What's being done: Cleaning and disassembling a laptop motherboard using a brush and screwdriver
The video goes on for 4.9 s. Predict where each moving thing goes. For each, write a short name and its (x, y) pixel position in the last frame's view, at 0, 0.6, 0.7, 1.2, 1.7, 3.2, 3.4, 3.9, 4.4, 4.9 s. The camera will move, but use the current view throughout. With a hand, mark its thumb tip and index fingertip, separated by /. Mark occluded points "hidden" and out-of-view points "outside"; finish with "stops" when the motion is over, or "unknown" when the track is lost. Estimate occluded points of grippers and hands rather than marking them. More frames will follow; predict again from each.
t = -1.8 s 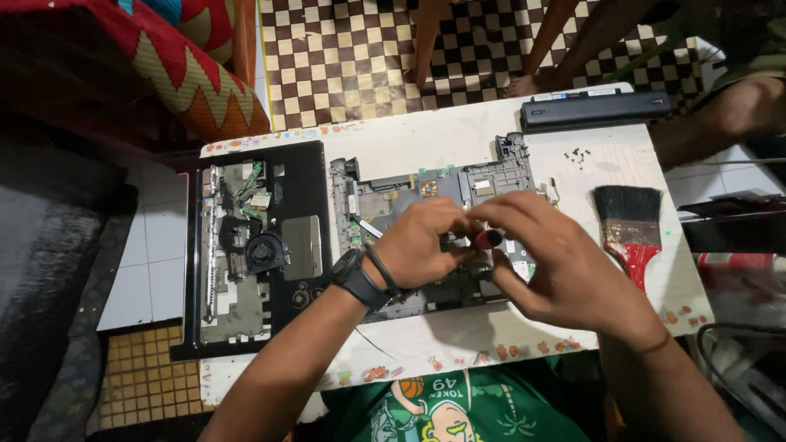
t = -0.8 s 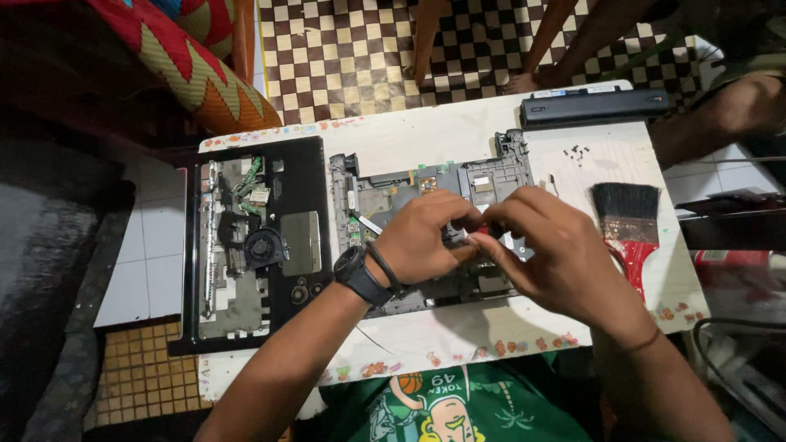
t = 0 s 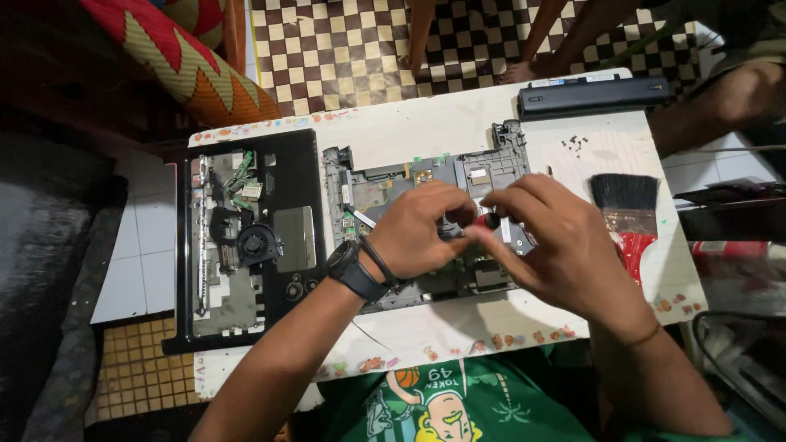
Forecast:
red-handled screwdriver: (479, 225) (476, 223) (479, 222) (492, 221) (559, 202) (667, 159) (604, 190) (499, 212) (482, 199) (460, 197)
left hand: (483, 235)/(469, 223) (483, 234)/(475, 220) (483, 233)/(477, 219) (488, 242)/(479, 217) (496, 229)/(491, 210) (525, 149)/(526, 146) (472, 176)/(466, 167) (429, 248)/(428, 226) (426, 246)/(426, 227) (410, 251)/(403, 224)
right hand: (472, 233)/(485, 207) (475, 235)/(475, 213) (476, 233)/(477, 213) (486, 227)/(492, 204) (569, 192)/(581, 187) (719, 146)/(712, 148) (638, 171)/(632, 175) (505, 194)/(515, 195) (484, 184)/(493, 181) (447, 193)/(456, 188)

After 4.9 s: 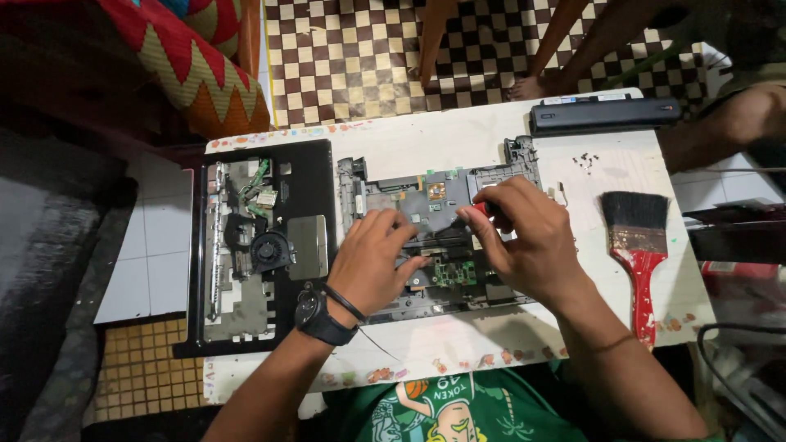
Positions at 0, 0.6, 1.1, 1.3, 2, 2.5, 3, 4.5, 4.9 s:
red-handled screwdriver: (476, 212) (447, 219) (433, 215) (438, 217) (447, 219) (442, 215) (445, 212) (438, 219) (439, 218)
left hand: (422, 263)/(416, 236) (420, 240)/(433, 219) (427, 237)/(437, 228) (432, 238)/(436, 234) (430, 232)/(439, 231) (433, 233)/(442, 228) stops
right hand: (464, 208)/(472, 203) (448, 214)/(451, 202) (442, 229)/(433, 219) (437, 226)/(431, 212) (442, 227)/(459, 227) (438, 212)/(475, 226) (435, 226)/(451, 210) (434, 220)/(436, 207) (433, 223)/(430, 204)

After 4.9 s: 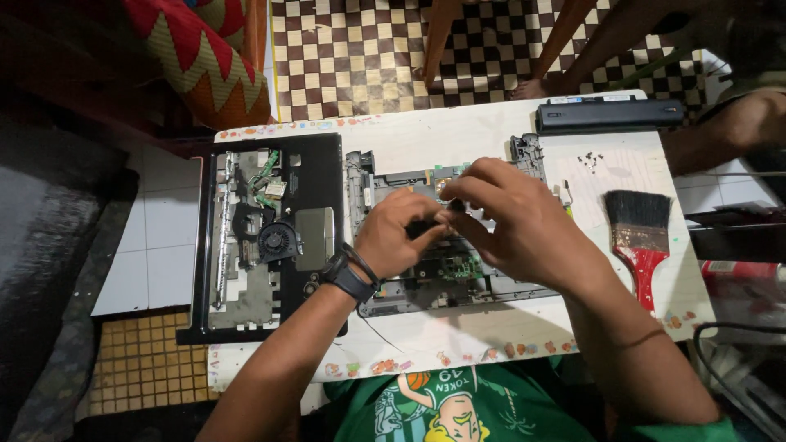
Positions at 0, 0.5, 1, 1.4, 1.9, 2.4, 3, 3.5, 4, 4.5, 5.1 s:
red-handled screwdriver: (451, 210) (449, 207) (451, 208) (454, 207) (457, 207) (481, 209) (584, 185) (706, 157) (704, 160) (605, 191) (467, 223)
left hand: (450, 226)/(449, 217) (448, 227)/(448, 214) (450, 229)/(453, 216) (449, 228)/(449, 216) (450, 224)/(447, 217) (430, 212)/(446, 207) (503, 209)/(502, 206) (591, 172)/(571, 170) (595, 167)/(575, 166) (442, 209)/(444, 191) (414, 286)/(411, 235)
right hand: (447, 213)/(445, 194) (448, 223)/(445, 190) (455, 220)/(437, 190) (452, 218)/(441, 188) (456, 214)/(445, 187) (485, 208)/(482, 179) (614, 173)/(621, 154) (760, 152)/(759, 146) (760, 157)/(758, 151) (642, 183)/(647, 169) (467, 224)/(470, 201)

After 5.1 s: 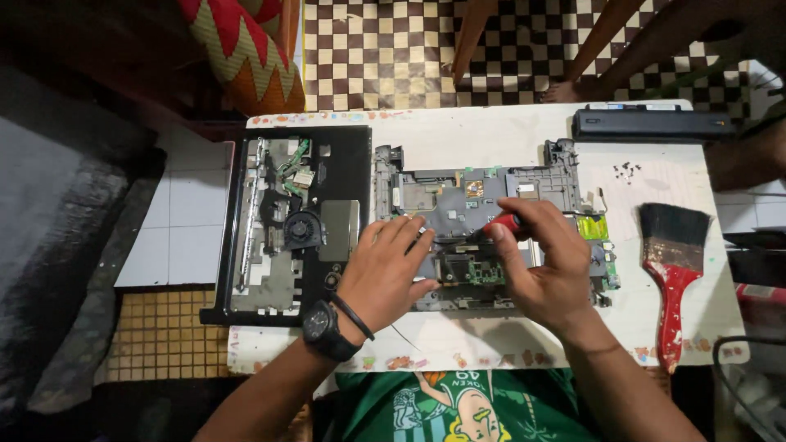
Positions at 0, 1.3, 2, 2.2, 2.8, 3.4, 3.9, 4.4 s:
red-handled screwdriver: (494, 227) (482, 231) (476, 243) (473, 248) (460, 252) (459, 245) (450, 246) (452, 243)
right hand: (493, 228)/(499, 205) (481, 234)/(479, 210) (479, 248)/(468, 222) (479, 255)/(460, 229) (462, 257)/(441, 231) (449, 244)/(440, 226) (453, 244)/(442, 232) (455, 247)/(446, 238)

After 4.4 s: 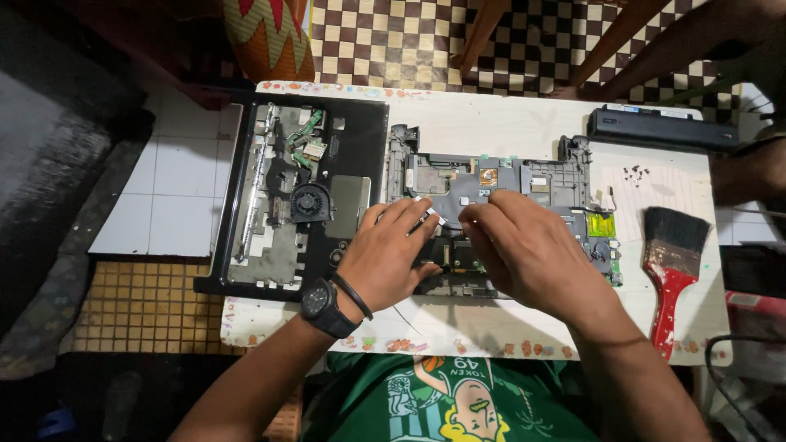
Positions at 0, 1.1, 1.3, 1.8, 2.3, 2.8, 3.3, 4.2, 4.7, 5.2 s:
red-handled screwdriver: (470, 225) (475, 222) (476, 220) (466, 224) (477, 223) (473, 221) (475, 222) (482, 227) (484, 222) (627, 201)
left hand: (435, 268)/(437, 219) (459, 238)/(456, 236) (469, 239)/(460, 228) (466, 241)/(457, 228) (469, 240)/(467, 224) (470, 240)/(473, 228) (467, 237)/(470, 225) (472, 240)/(470, 230) (472, 233)/(465, 229) (532, 239)/(537, 204)
right hand: (473, 229)/(465, 220) (471, 230)/(462, 200) (475, 232)/(466, 203) (478, 228)/(462, 211) (480, 232)/(473, 185) (486, 236)/(472, 188) (496, 247)/(476, 191) (485, 237)/(487, 188) (488, 237)/(494, 190) (645, 200)/(664, 172)

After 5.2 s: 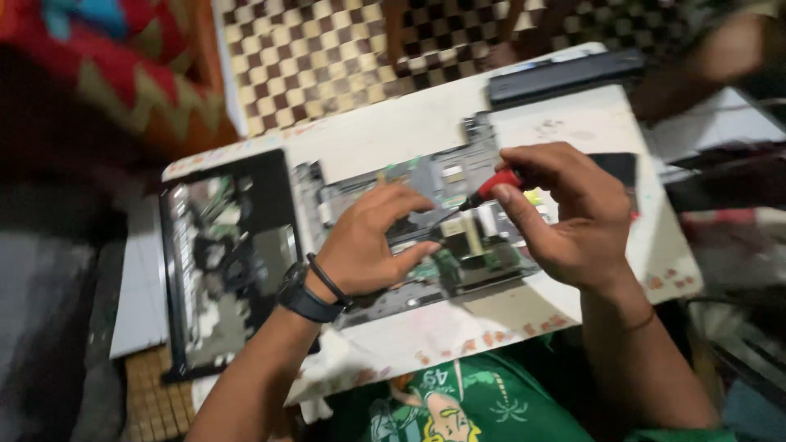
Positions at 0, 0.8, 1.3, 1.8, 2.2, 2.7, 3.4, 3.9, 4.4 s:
red-handled screwdriver: (481, 195) (656, 115) (660, 117) (644, 123) (572, 166) (501, 199) (462, 216) (459, 219) (454, 220)
left hand: (435, 245)/(432, 209) (559, 137)/(545, 143) (545, 125)/(538, 137) (525, 114)/(521, 115) (411, 197)/(403, 181) (395, 252)/(389, 234) (383, 256)/(374, 240) (385, 254)/(375, 239) (337, 252)/(336, 230)
right hand: (498, 189)/(504, 157) (699, 100)/(713, 88) (696, 105)/(711, 92) (685, 108)/(698, 97) (605, 144)/(617, 126) (503, 183)/(502, 166) (456, 208)/(451, 190) (455, 210)/(451, 193) (451, 209)/(451, 182)

